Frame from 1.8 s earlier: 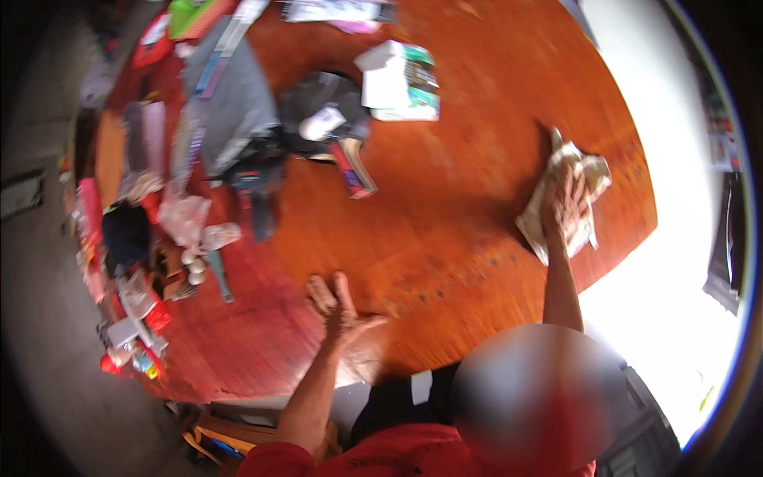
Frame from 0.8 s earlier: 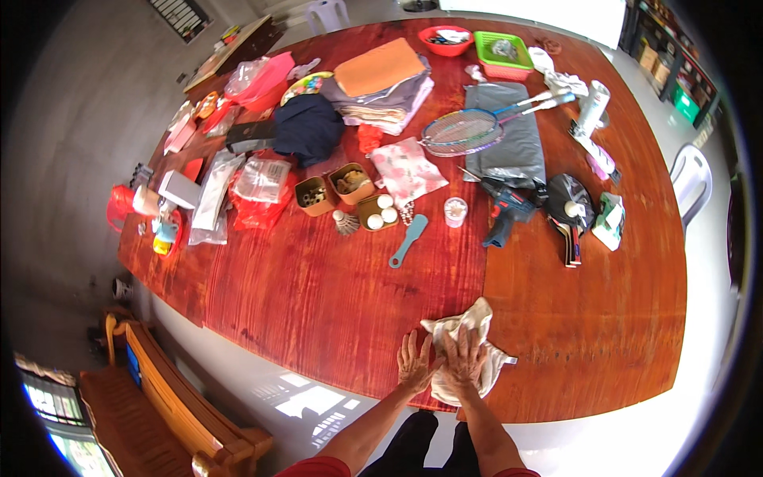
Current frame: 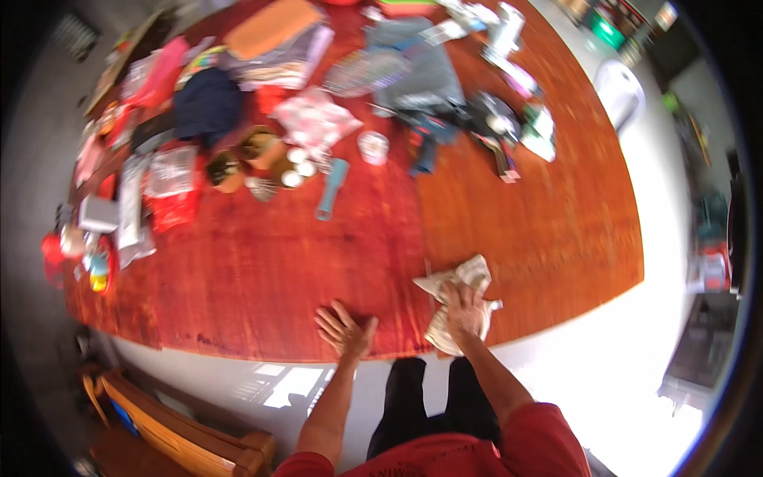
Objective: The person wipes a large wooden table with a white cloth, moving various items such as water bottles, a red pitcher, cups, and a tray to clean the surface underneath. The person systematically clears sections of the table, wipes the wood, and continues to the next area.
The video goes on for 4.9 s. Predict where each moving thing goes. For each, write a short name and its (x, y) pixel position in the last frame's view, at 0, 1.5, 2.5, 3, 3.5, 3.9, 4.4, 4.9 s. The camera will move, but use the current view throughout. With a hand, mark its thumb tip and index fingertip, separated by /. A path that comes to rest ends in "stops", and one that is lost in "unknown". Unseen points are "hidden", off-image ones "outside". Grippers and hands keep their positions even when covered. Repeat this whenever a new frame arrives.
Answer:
white cloth: (459, 305) (606, 283) (621, 283) (588, 283) (602, 278) (621, 240) (617, 237) (602, 258)
left hand: (375, 320)/(330, 303) (526, 243)/(518, 217) (526, 240)/(518, 217) (525, 237)/(518, 214) (526, 243)/(518, 218) (530, 247)/(519, 224) stops
right hand: (449, 305)/(442, 288) (598, 278)/(610, 264) (621, 272)/(629, 270) (577, 276)/(586, 264) (592, 271)/(602, 259) (614, 228)/(623, 223) (605, 228)/(614, 216) (589, 259)/(596, 241)

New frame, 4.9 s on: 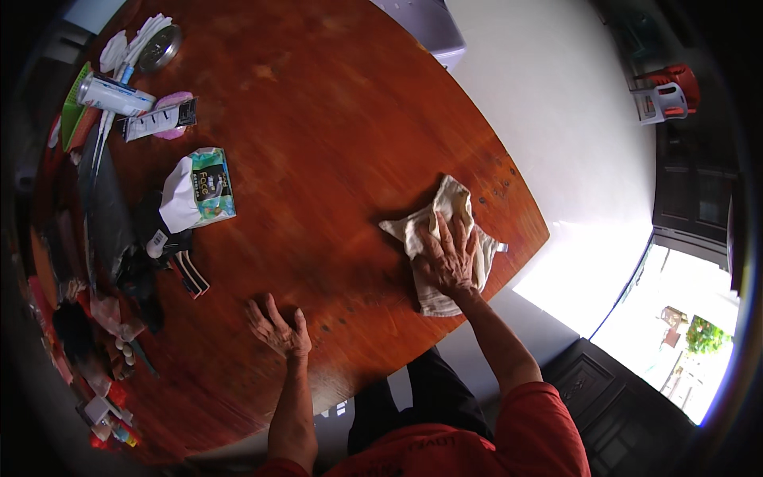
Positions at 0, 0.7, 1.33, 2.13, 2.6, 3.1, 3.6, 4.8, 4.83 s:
white cloth: (444, 246) (424, 121) (362, 249) (328, 268) (457, 205) (484, 261) (385, 334) (378, 81) (362, 90)
left hand: (299, 308)/(268, 295) (302, 312)/(271, 298) (301, 306)/(269, 293) (290, 308)/(268, 294) (290, 309)/(267, 295) (289, 304)/(265, 290) (290, 295)/(265, 282) (325, 225)/(287, 222) (326, 223)/(288, 219)
right hand: (418, 257)/(421, 225) (392, 117)/(397, 88) (338, 270)/(323, 243) (302, 292)/(291, 269) (433, 206)/(437, 177) (465, 252)/(482, 230) (366, 349)/(361, 331) (348, 104)/(340, 73) (337, 112)/(327, 81)

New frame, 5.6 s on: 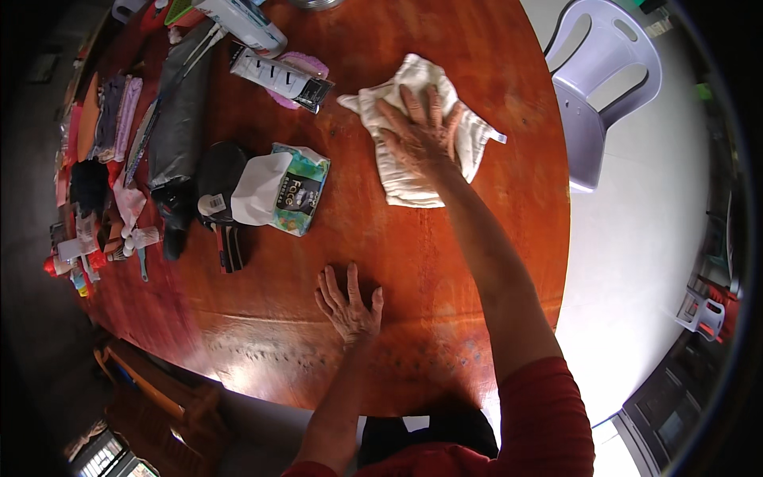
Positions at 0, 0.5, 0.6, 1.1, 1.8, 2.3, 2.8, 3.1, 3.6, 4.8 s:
white cloth: (420, 131) (530, 211) (531, 242) (510, 355) (513, 293) (497, 270) (500, 262) (500, 201) (480, 108) (416, 79)
left hand: (381, 287)/(350, 264) (378, 279)/(348, 255) (376, 279)/(346, 254) (438, 367)/(425, 351) (483, 343)/(428, 332) (494, 356)/(436, 339) (496, 357)/(437, 341) (497, 360)/(436, 345) (499, 326)/(437, 324) (515, 272)/(433, 286)
right hand: (382, 135)/(381, 101) (502, 203)/(514, 174) (506, 232)/(519, 204) (487, 354)/(501, 337) (494, 309)/(485, 292) (483, 286)/(470, 271) (490, 281)/(471, 270) (487, 226)/(466, 207) (460, 128)/(442, 100) (395, 99)/(373, 76)

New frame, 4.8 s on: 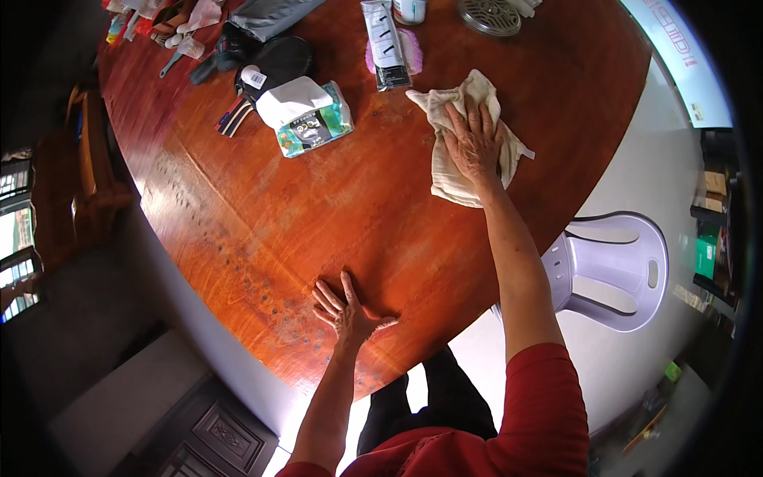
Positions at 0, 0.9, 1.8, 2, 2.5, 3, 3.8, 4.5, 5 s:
white cloth: (470, 138) (455, 285) (528, 149) (458, 183) (460, 136) (544, 111) (507, 226) (465, 282) (500, 226)
left hand: (397, 321)/(337, 274) (389, 310)/(331, 260) (384, 322)/(325, 276) (385, 319)/(325, 276) (458, 256)/(391, 209) (456, 260)/(391, 212) (434, 241)/(379, 202) (393, 283)/(358, 255) (446, 267)/(411, 223)
right hand: (442, 135)/(445, 106) (432, 297)/(433, 276) (505, 143)/(514, 116) (437, 199)/(430, 172) (435, 151)/(428, 122) (524, 106)/(529, 81) (483, 232)/(495, 205) (443, 290)/(446, 272) (480, 232)/(480, 213)

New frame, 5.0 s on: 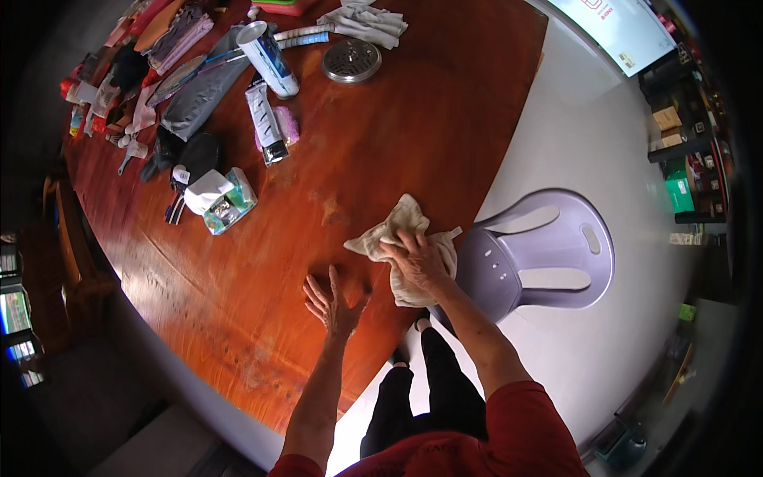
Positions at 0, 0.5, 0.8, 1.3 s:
white cloth: (409, 250) (445, 152) (373, 153) (473, 143)
left hand: (371, 299)/(329, 268) (392, 286)/(329, 247) stops
right hand: (393, 261)/(384, 244) (431, 151)/(424, 132) (361, 162)/(348, 147) (461, 141)/(458, 120)

